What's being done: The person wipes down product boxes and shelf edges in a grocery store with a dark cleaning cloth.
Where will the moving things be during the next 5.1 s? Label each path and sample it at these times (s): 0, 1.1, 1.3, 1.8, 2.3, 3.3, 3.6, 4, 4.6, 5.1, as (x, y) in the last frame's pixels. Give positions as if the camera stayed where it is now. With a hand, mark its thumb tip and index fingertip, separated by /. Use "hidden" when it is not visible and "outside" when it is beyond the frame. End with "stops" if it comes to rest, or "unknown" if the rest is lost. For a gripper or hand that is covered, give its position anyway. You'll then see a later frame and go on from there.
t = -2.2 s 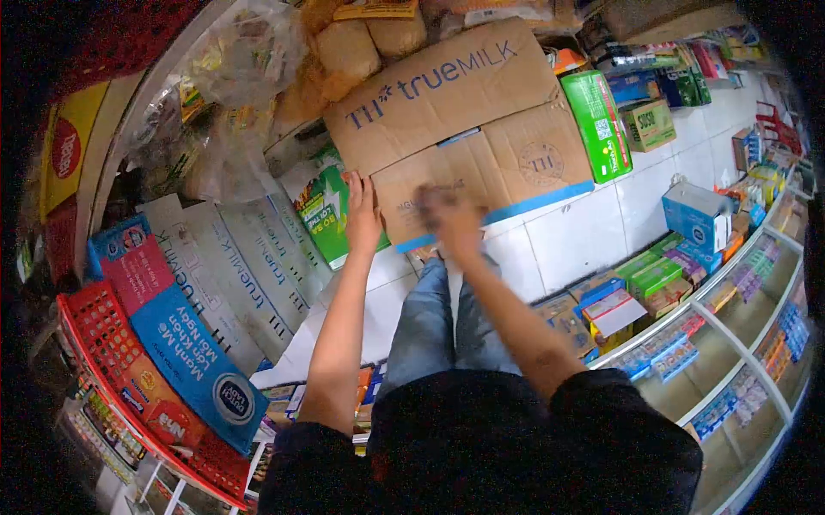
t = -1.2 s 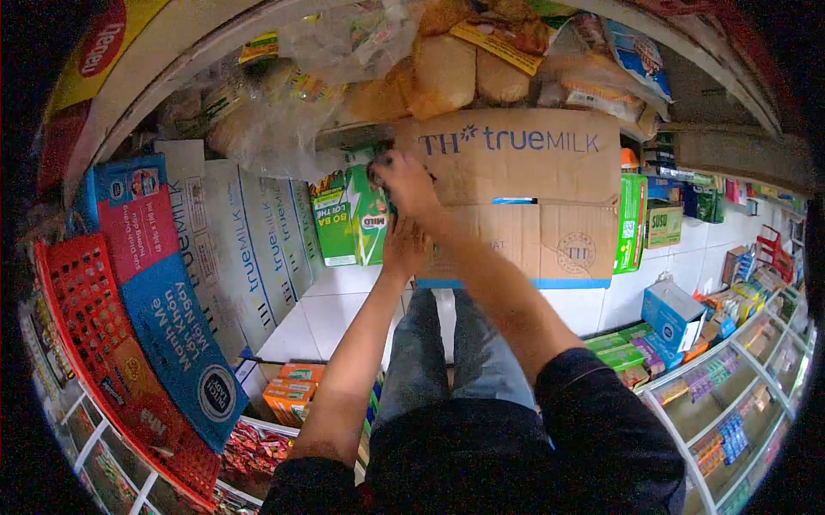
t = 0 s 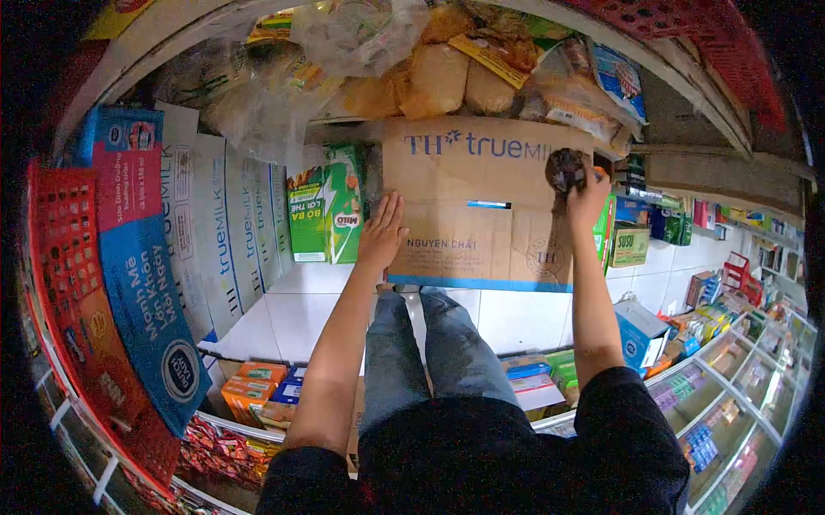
dark multicolored cleaning cloth: (566, 170) (461, 262) (398, 275) (344, 392) (404, 342) outside outside outside outside hidden
clear plastic bag of pale grains: (436, 80) (436, 80) (442, 70) (468, 84) (588, 306) (615, 498) outside (610, 493) outside (599, 513)
left hand: (406, 230)/(400, 198) (451, 281)/(441, 255) (389, 301)/(372, 285) (335, 406)/(321, 390) (381, 364)/(358, 310) outside outside outside outside unknown
right hand: (575, 187)/(581, 159) (427, 82)/(442, 80) (416, 76)/(448, 64) (478, 75)/(469, 84) (633, 325)/(560, 296) outside/(659, 425) outside/(651, 464) (621, 513)/(658, 438) outside/(671, 458) outside/(653, 447)

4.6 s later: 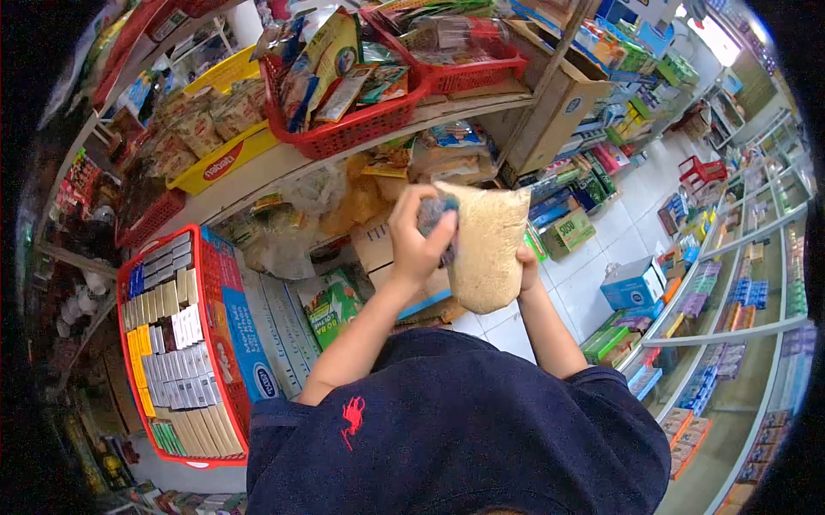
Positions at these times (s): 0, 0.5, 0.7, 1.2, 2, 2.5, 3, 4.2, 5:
dark multicolored cleaning cloth: (438, 221) (473, 220) (487, 247) (467, 233) (496, 241) (478, 237) (458, 245) (429, 219) (425, 181)
clear plastic bag of pale grains: (487, 245) (482, 257) (493, 208) (497, 202) (527, 215) (520, 212) (505, 210) (477, 220) (473, 236)
left hand: (450, 216)/(435, 202) (487, 227)/(473, 204) (509, 269)/(503, 244) (496, 285)/(495, 260) (523, 265)/(504, 240) (503, 257)/(481, 236) (483, 249)/(458, 236) (443, 200)/(425, 193) (440, 165)/(420, 155)
right hand: (517, 251)/(483, 212) (500, 245)/(469, 217) (517, 220)/(493, 194) (526, 210)/(503, 186) (550, 218)/(548, 196) (544, 217)/(542, 192) (540, 217)/(522, 187) (498, 245)/(486, 205) (494, 257)/(482, 213)

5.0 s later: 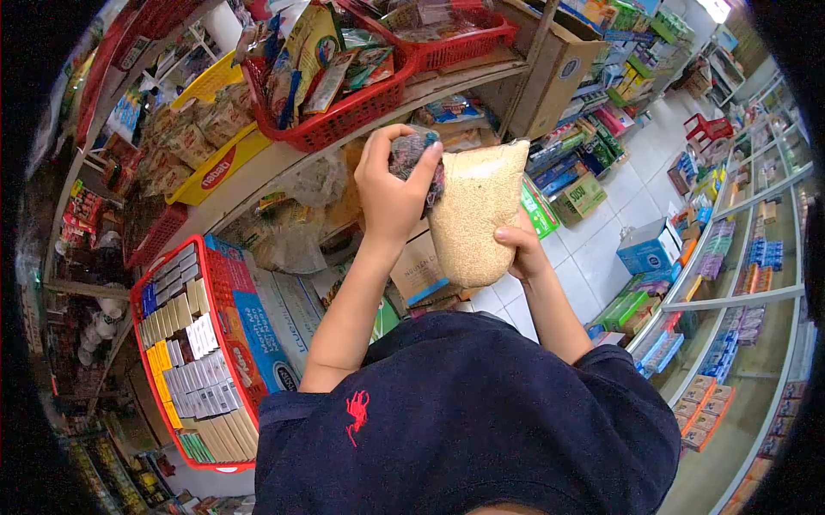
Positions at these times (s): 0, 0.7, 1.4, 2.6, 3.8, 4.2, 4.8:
dark multicolored cleaning cloth: (416, 161) (455, 199) (448, 139) hidden (459, 155) (426, 217) (397, 277)
clear plastic bag of pale grains: (476, 212) (488, 203) (495, 210) (397, 225) (394, 244) (389, 246) (388, 228)
left hand: (429, 143)/(407, 134) (479, 199)/(460, 184) (470, 141)/(451, 122) (369, 205)/(383, 197) (377, 235)/(378, 215) (341, 216)/(373, 209) (343, 215)/(355, 198)
right hand: (499, 232)/(483, 187) (503, 220)/(491, 185) (519, 226)/(503, 188) (427, 219)/(424, 200) (434, 181)/(447, 149) (418, 232)/(415, 198) (412, 289)/(390, 273)

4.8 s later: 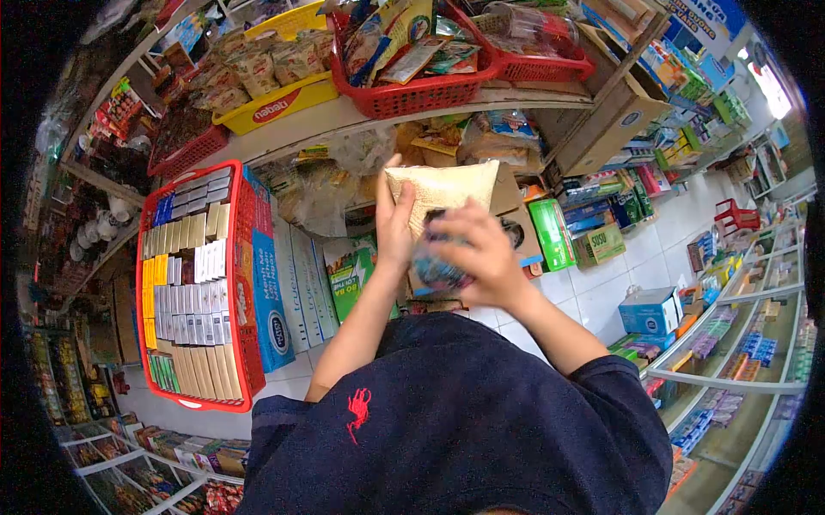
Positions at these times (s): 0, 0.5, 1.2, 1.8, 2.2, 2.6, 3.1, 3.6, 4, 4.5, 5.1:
dark multicolored cleaning cloth: (442, 255) (465, 225) (461, 158) (420, 241) (486, 218) (480, 190) (483, 148) (449, 186) (426, 202) (470, 227) (479, 212)
clear plastic bag of pale grains: (441, 209) (433, 215) (428, 220) (438, 197) (422, 205) (419, 202) (435, 225) (421, 234) (430, 247) (391, 200) (423, 200)
left hand: (403, 182)/(416, 171) (387, 171)/(395, 160) (386, 169)/(397, 154) (403, 174)/(384, 145) (372, 161)/(376, 144) (411, 189)/(407, 168) (420, 220)/(420, 181) (438, 234)/(417, 168) (407, 198)/(409, 173) (350, 203)/(381, 167) (442, 217)/(410, 171)
right hand: (451, 272)/(439, 248) (451, 240)/(462, 210) (447, 177)/(453, 147) (419, 260)/(406, 235) (460, 225)/(487, 193) (444, 217)/(486, 166) (473, 158)/(475, 138) (460, 228)/(453, 144) (443, 215)/(429, 188) (456, 259)/(457, 226) (454, 230)/(467, 199)

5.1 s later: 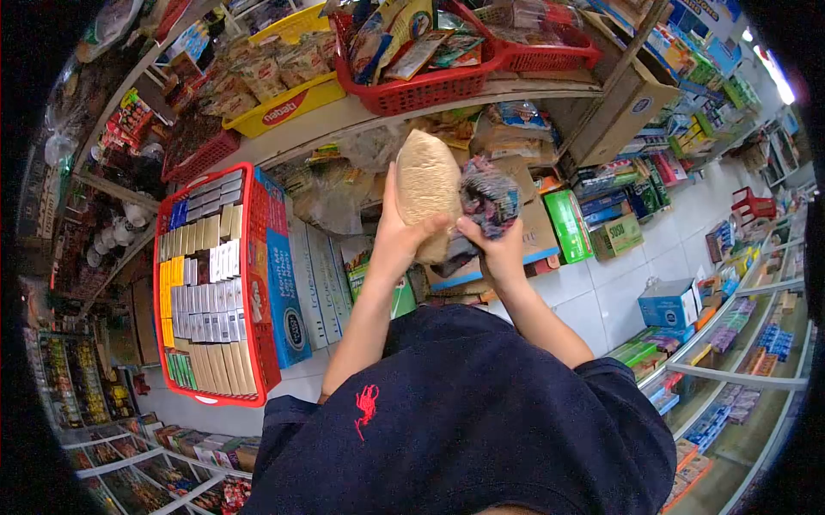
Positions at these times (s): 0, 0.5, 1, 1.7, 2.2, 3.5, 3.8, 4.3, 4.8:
dark multicolored cleaning cloth: (486, 203) (477, 161) (453, 194) (506, 187) hidden (503, 195) (503, 231) (475, 203) (505, 213)
clear plastic bag of pale grains: (428, 193) (422, 210) (443, 231) (440, 208) (454, 211) (520, 224) (530, 210) (536, 210) (553, 207)
left hand: (446, 209)/(415, 165) (386, 207)/(413, 187) (435, 210)/(436, 189) (406, 214)/(428, 190) (401, 187)/(445, 182) (501, 194)/(494, 175) (511, 241)/(496, 209) (486, 204)/(476, 188) (516, 217)/(505, 189)
right hand: (461, 222)/(474, 191) (464, 175)/(469, 157) (439, 234)/(450, 171) (518, 175)/(502, 164) (488, 200)/(462, 185) (549, 207)/(519, 199) (547, 211)/(533, 192) (560, 219)/(546, 187) (564, 217)/(561, 182)

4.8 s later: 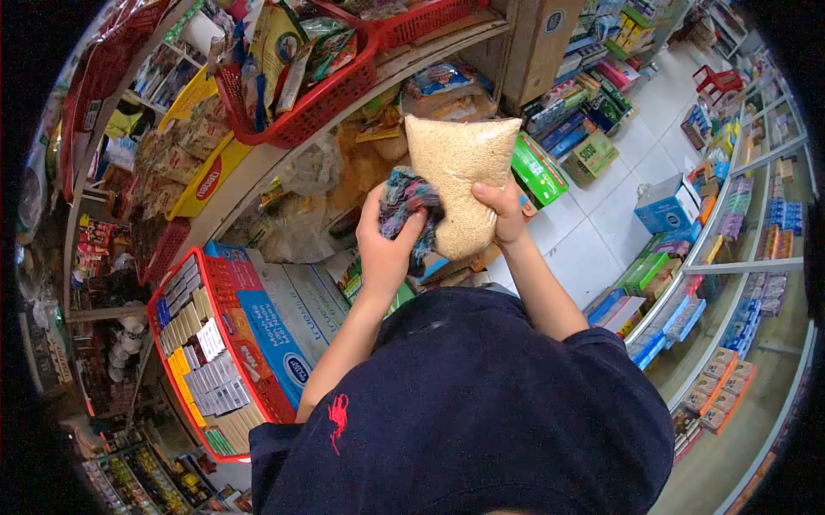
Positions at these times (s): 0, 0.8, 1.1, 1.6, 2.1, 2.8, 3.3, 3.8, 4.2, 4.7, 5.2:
dark multicolored cleaning cloth: (410, 210) (509, 200) (488, 182) (450, 211) (373, 209) (432, 233) (457, 240) (479, 245) (425, 212) (395, 237) (371, 239)
clear plastic bag of pale grains: (463, 180) (547, 154) (526, 160) (496, 161) (428, 203) (467, 160) (451, 178) (421, 198) (386, 207) (367, 234) (351, 252)
left hand: (422, 211)/(402, 186) (509, 215)/(498, 179) (486, 193)/(467, 157) (452, 210)/(431, 181) (384, 218)/(355, 201) (436, 248)/(418, 222) (422, 188)/(426, 187) (385, 216)/(411, 193) (357, 222)/(379, 195) (338, 250)/(354, 223) (321, 269)/(341, 241)
right hand: (475, 188)/(466, 147) (573, 156)/(551, 137) (555, 155)/(525, 136) (533, 147)/(489, 138) (443, 183)/(424, 179) (497, 145)/(472, 132) (466, 165)/(450, 153) (452, 179)/(432, 185) (436, 236)/(418, 200) (405, 247)/(385, 230) (379, 248)/(363, 234)

